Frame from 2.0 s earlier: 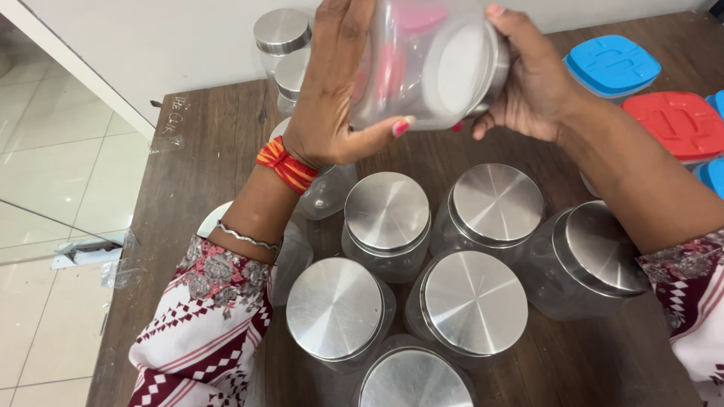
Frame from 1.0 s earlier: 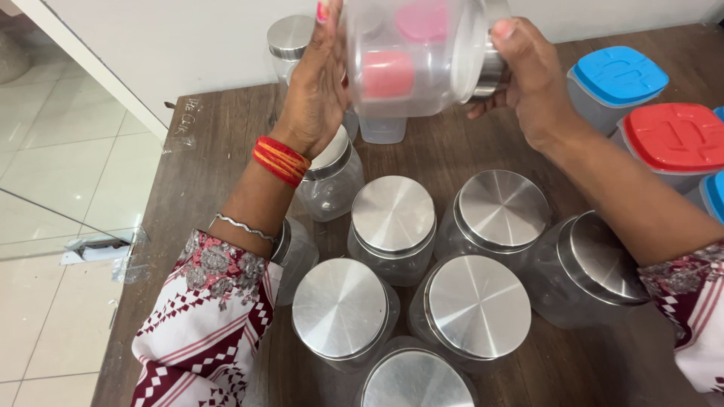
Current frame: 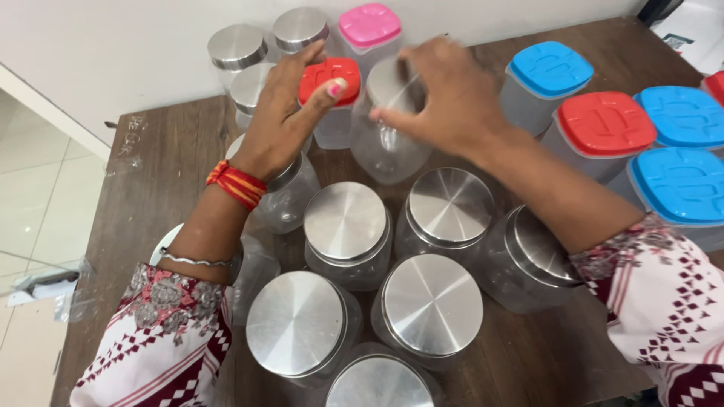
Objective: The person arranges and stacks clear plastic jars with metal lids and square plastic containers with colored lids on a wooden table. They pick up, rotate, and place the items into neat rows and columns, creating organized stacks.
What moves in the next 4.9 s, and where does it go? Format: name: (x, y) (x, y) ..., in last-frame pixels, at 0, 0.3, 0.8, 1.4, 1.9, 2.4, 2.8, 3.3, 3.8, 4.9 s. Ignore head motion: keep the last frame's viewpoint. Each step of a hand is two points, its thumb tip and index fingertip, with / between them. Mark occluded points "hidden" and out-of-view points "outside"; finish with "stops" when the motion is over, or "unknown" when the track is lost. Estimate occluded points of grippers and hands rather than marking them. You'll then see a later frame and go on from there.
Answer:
clear jar with steel lid: (394, 119) (386, 139) (468, 214) stops
small clear jar with steel lid: (239, 59) (239, 59) (246, 57) (232, 122) (249, 151) (315, 154) (310, 118) (346, 66) (340, 65) (340, 65)
clear jar with steel lid: (301, 36) (301, 36) (301, 36) (301, 36) (301, 36) (301, 36) (301, 36) (301, 36) (301, 36) (400, 58)
container with pink lid: (371, 37) (371, 37) (372, 44) (365, 89) (388, 120) (447, 132) (482, 142) stops
left hand: (336, 92)/(318, 40) (302, 59)/(270, 34) (279, 74)/(232, 29) (255, 121)/(235, 85) (268, 153)/(254, 109) (327, 168)/(327, 115) (324, 123)/(307, 56) (361, 70)/(334, 23) (408, 85)/(375, 65) (396, 66)/(407, 21)
right hand: (378, 118)/(408, 63) (373, 139)/(389, 92) (350, 68)/(372, 18) (381, 118)/(363, 74) (401, 146)/(383, 102) (465, 144)/(437, 109) (406, 128)/(393, 90) (406, 150)/(397, 116) (401, 147)/(401, 114) (395, 173)/(424, 175)

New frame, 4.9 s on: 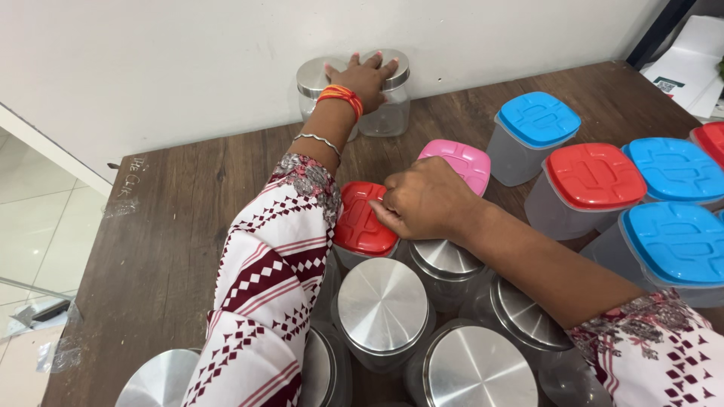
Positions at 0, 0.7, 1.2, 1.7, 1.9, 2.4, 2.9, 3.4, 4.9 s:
clear jar with steel lid: (446, 262) (446, 262) (462, 248) (450, 129) (447, 106) (440, 97) (444, 94) (444, 90) (444, 84)
small clear jar with steel lid: (325, 283) (325, 283) (325, 283) (325, 283) (325, 283) (325, 283) (325, 283) (325, 283) (287, 302)
left hand: (383, 102)/(393, 60) (371, 207)/(356, 170) (383, 216)/(364, 166) (388, 224)/(369, 174) (386, 228)/(366, 176) (388, 230)/(367, 177) (386, 233)/(364, 179) (386, 232)/(364, 177) (362, 291)/(303, 225)
right hand: (377, 209)/(406, 210) (380, 202)/(415, 195) (451, 232)/(477, 172) unknown

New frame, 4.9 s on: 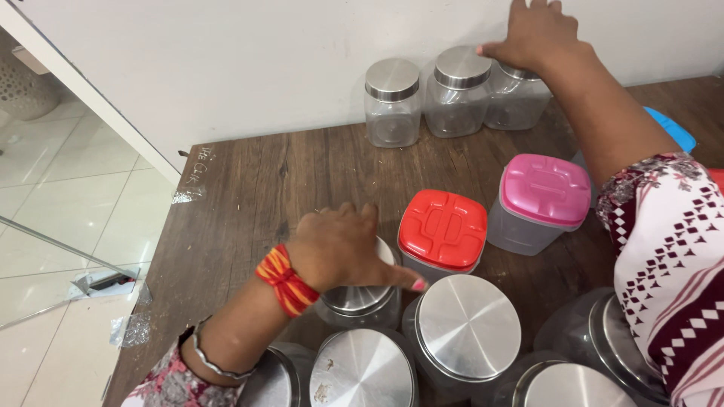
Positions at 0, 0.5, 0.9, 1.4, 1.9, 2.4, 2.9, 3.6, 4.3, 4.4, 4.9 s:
clear jar with steel lid: (518, 93) (518, 93) (518, 93) (523, 87) (550, 84) (556, 81) (581, 97) stops
clear jar with steel lid: (458, 93) (458, 93) (458, 93) (458, 93) (458, 93) (458, 93) (515, 85) (516, 85) (522, 106) stops
small clear jar with steel lid: (360, 288) (335, 162) (332, 105) (354, 111) (378, 107) (385, 103) (397, 101) (393, 102) (398, 129) stops
left hand: (421, 289)/(362, 219) (354, 167)/(337, 113) (351, 96)/(326, 51) (374, 116)/(350, 76) (365, 100)/(368, 67) (363, 128)/(392, 71) (400, 139)/(417, 75) (396, 138)/(412, 77) (422, 95)/(398, 41) (425, 76)/(397, 18) (482, 152)/(456, 75)
right hand: (480, 56)/(520, 18) (457, 97)/(451, 69) (466, 81)/(476, 52) (537, 80)/(524, 51) (543, 87)/(572, 58) (526, 90)/(532, 47) (503, 90)/(523, 45) (506, 85)/(524, 52) (497, 58)/(530, 15) (487, 46)/(518, 3) (470, 169)/(473, 107)

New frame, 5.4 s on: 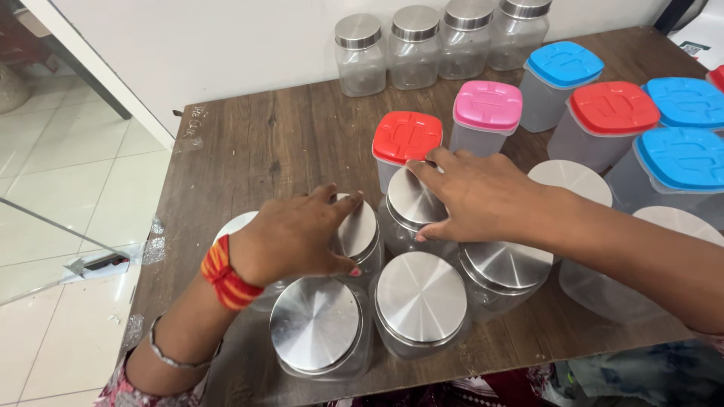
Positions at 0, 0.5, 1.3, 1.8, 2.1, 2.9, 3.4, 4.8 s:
clear jar with marked steel lid: (351, 237) (323, 158) (354, 4) (354, 8) (355, 12) outside (358, 2) outside
clear jar with steel lid: (416, 210) (441, 163) outside outside outside outside outside outside
left hand: (355, 277)/(358, 193) (322, 186)/(315, 82) outside (370, 28)/outside (371, 37)/outside (358, 12)/outside (367, 26)/outside (362, 27)/outside
right hand: (424, 239)/(412, 159) (455, 172)/(448, 83) (433, 2)/outside outside (415, 4)/outside outside outside outside

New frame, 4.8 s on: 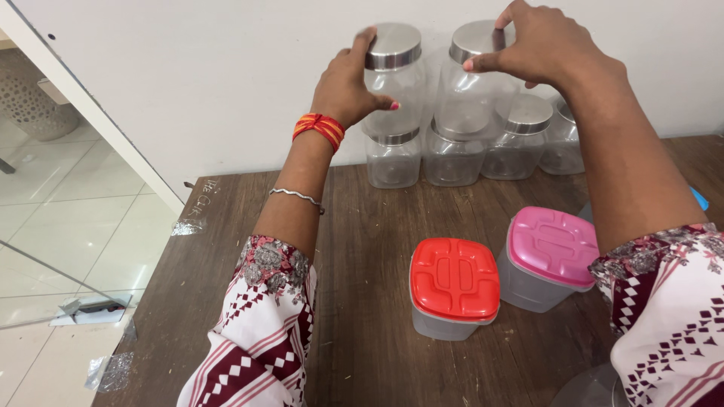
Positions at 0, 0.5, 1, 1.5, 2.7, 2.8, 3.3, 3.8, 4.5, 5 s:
small clear jar with steel lid: (394, 157) (394, 157) (394, 157) (394, 157) (394, 157) (394, 157) (391, 159) (396, 161) (398, 160) (416, 152)
clear jar with steel lid: (472, 79) (468, 79) (470, 79) (466, 77) (470, 78) (471, 79) (469, 76) (466, 79) (473, 74) (489, 70)
left hand: (397, 111)/(371, 28) (393, 107)/(358, 24) (388, 111)/(359, 33) (387, 111)/(357, 34) (390, 112)/(363, 36) (390, 112)/(359, 37) (380, 163)/(347, 101) (394, 139)/(361, 119) (395, 139)/(365, 126) (438, 132)/(404, 89)
right hand: (467, 73)/(504, 39) (473, 68)/(503, 44) (477, 74)/(509, 44) (464, 79)/(491, 33) (470, 83)/(500, 30) (470, 82)/(499, 31) (473, 78)/(499, 44) (472, 79)/(493, 28) (477, 74)/(506, 24) (472, 26)/(515, 21)

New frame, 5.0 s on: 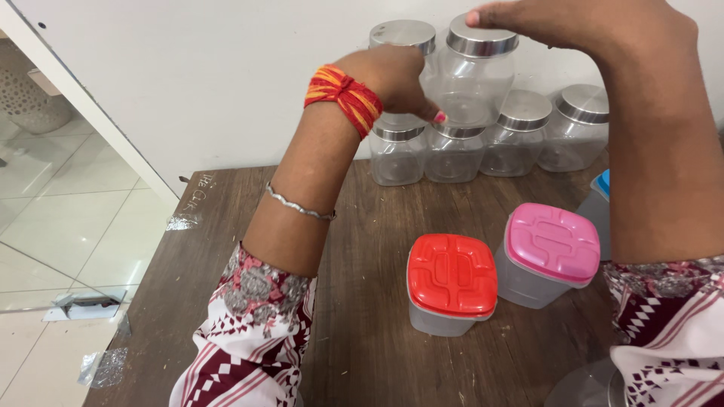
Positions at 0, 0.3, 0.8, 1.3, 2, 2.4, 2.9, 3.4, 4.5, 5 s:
clear jar with steel lid: (590, 387) (590, 387) (590, 387) (590, 387) (590, 387) (590, 387) (590, 387) (590, 387) (629, 349) hidden
clear jar with steel lid: hidden (257, 393) (270, 358) (571, 26) (535, 64) (529, 60) (535, 73) stops
clear jar with steel lid: hidden hidden (528, 405) (702, 36) (616, 55) (607, 54) (615, 67) stops
clear jar with steel lid: hidden hidden outside outside outside outside outside outside (472, 393) hidden
left hand: (436, 124)/(403, 81) (435, 114)/(400, 80) outside/(292, 304) (569, 33)/outside (561, 55)/(549, 35) (523, 24)/(555, 6) (547, 59)/outside (450, 235)/(456, 145) outside/(469, 281) unknown
right hand: (473, 18)/(516, 14) (517, 32)/(522, 22) outside/(504, 362) (702, 47)/outside (629, 56)/(627, 12) (603, 54)/(645, 23) (588, 47)/outside (642, 100)/(693, 33) (653, 371)/(655, 271) unknown

